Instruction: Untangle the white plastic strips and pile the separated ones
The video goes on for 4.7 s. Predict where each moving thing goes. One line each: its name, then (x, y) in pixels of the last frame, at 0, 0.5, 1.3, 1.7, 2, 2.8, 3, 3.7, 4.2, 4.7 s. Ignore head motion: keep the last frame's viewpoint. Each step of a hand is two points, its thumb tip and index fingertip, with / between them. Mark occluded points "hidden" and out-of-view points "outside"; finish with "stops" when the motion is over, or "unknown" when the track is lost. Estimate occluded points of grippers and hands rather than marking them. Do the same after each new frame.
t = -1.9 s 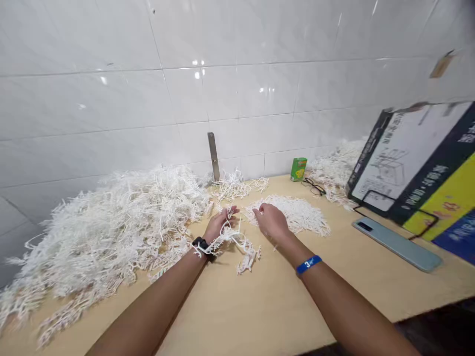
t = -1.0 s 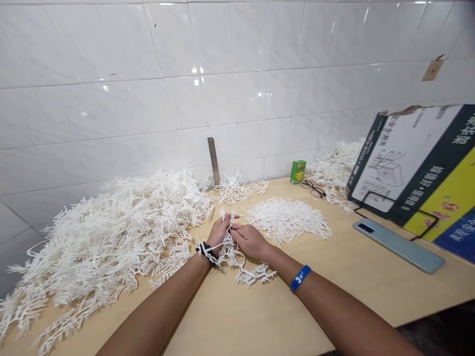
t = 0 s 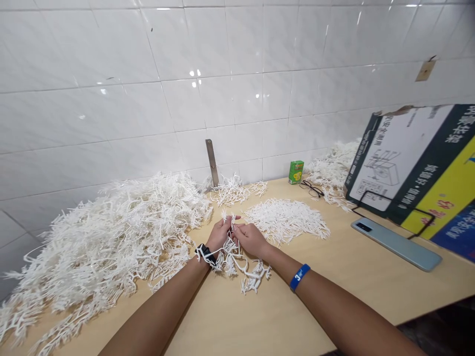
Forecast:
left hand: (231, 213)/(237, 215) (229, 213)/(235, 216) (231, 214)/(237, 217) (223, 210)/(231, 215) (225, 211)/(234, 214) (231, 215)/(240, 211) (232, 216)/(242, 212) (237, 219)/(242, 213) (237, 218)/(241, 224) (236, 218)/(237, 214)
right hand: (232, 228)/(235, 246) (260, 211)/(257, 212) (236, 229)/(242, 240) (238, 221)/(242, 233) (262, 212)/(256, 206) (237, 223)/(233, 218) (237, 224)/(234, 223) (238, 224)/(239, 229) (238, 233)/(243, 238) (259, 214)/(254, 212)

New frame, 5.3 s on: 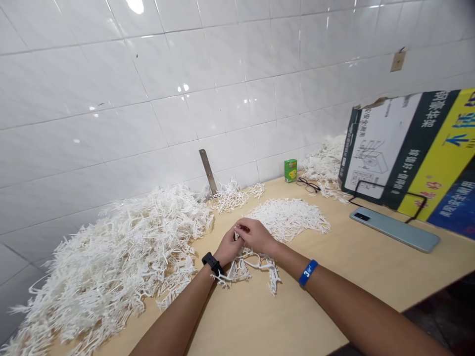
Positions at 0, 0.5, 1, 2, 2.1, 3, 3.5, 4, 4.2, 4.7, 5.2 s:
tangled bunch of white plastic strips: (243, 263) (240, 257) (240, 258) (238, 264) (238, 264) (237, 255) (240, 258) (241, 262) (240, 260) (236, 256) (241, 256)
left hand: (248, 235)/(249, 233) (242, 227)/(241, 228) (243, 229)/(240, 231) (241, 224)/(250, 225) (240, 223)/(250, 224) (223, 219)/(230, 217) (236, 222)/(242, 220) (238, 223)/(247, 223) (235, 222)/(245, 221) (223, 217)/(231, 217) (236, 221)/(243, 222)
right hand: (237, 230)/(236, 234) (242, 224)/(241, 225) (234, 233)/(242, 241) (233, 234)/(239, 247) (234, 232)/(239, 246) (245, 218)/(243, 228) (237, 223)/(239, 234) (233, 233)/(241, 246) (234, 236)/(241, 247) (236, 230)/(238, 242) (244, 214)/(244, 227)

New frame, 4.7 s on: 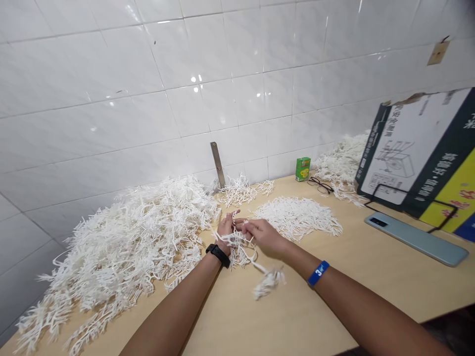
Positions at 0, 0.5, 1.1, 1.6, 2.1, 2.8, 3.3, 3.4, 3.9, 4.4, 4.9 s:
tangled bunch of white plastic strips: (243, 250) (247, 250) (244, 256) (243, 249) (244, 250) (245, 247) (248, 249) (248, 248) (249, 251) (246, 253) (248, 277)
left hand: (232, 211)/(239, 211) (244, 216)/(251, 218) (236, 215)/(243, 218) (233, 212)/(237, 214) (225, 211)/(239, 211) (223, 216)/(234, 218) (247, 232)/(248, 226) (247, 233)/(249, 229) (245, 230)/(245, 230) (241, 222)/(238, 229) (244, 222)/(246, 218)
right hand: (244, 224)/(245, 237) (253, 210)/(252, 223) (237, 237)/(246, 249) (266, 214)/(258, 203) (244, 239)/(235, 230) (250, 229)/(247, 228) (252, 232)/(248, 227) (252, 231)/(248, 226) (247, 234)/(254, 240) (249, 238)/(257, 244) (245, 257)/(257, 259)

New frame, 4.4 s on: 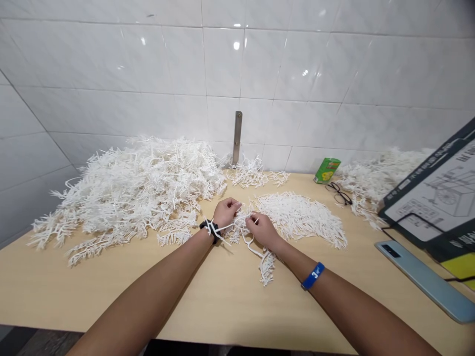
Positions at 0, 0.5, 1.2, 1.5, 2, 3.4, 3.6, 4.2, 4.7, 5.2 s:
tangled bunch of white plastic strips: (239, 232) (235, 254) (245, 228) (245, 229) (247, 231) (241, 237) (246, 236) stops
left hand: (242, 203)/(237, 208) (246, 204)/(249, 200) (250, 208)/(246, 219) (249, 210)/(249, 215) (245, 211)/(245, 216) (258, 212)/(250, 213) (251, 203)/(243, 209) (252, 210)/(250, 210) (253, 206)/(255, 212) (258, 217)/(258, 205)
right hand: (246, 221)/(252, 228) (237, 236)/(248, 242) (251, 215)/(254, 220) (254, 215)/(256, 220) (258, 217)/(260, 223) (243, 221)/(245, 229) (244, 223)/(247, 235) (250, 217)/(254, 229) (255, 212)/(258, 219) (253, 214)/(253, 219)

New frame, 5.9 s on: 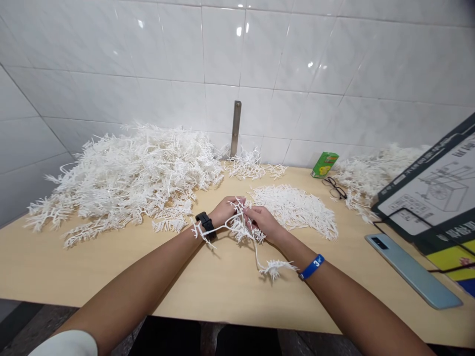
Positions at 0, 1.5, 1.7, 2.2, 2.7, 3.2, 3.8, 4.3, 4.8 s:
tangled bunch of white plastic strips: (242, 229) (248, 244) (232, 238) (243, 241) (254, 249) (259, 249) (251, 238) (249, 240) (250, 242)
left hand: (249, 198)/(244, 210) (227, 174)/(223, 186) (234, 181)/(228, 196) (248, 198)/(238, 210) (251, 195)/(247, 207) (247, 193)/(237, 201) (244, 191)/(240, 201) (241, 204)/(236, 211) (239, 205)/(240, 210)
right hand: (242, 209)/(246, 221) (252, 201)/(257, 219) (244, 207)/(246, 222) (243, 205)/(247, 218) (251, 206)/(262, 224) (264, 197)/(276, 217) (256, 201)/(259, 216) (251, 207)/(253, 220) (254, 206)/(249, 218)

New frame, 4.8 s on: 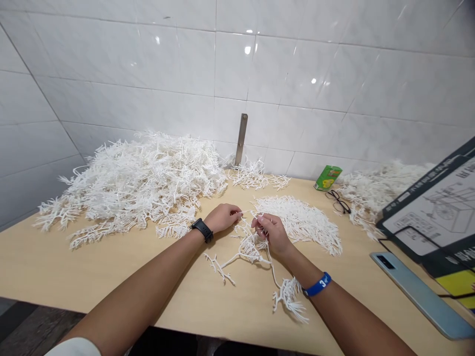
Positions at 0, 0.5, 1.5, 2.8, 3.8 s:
tangled bunch of white plastic strips: (252, 253) (250, 259) (247, 256) (243, 237) (241, 236)
left hand: (242, 214)/(243, 219) (236, 233)/(237, 209) (235, 198)/(236, 200) (242, 200)/(242, 199) (236, 207)/(240, 218)
right hand: (258, 217)/(253, 228) (249, 226)/(246, 240) (246, 219)/(250, 237) (240, 209)/(238, 217) (251, 205)/(248, 202)

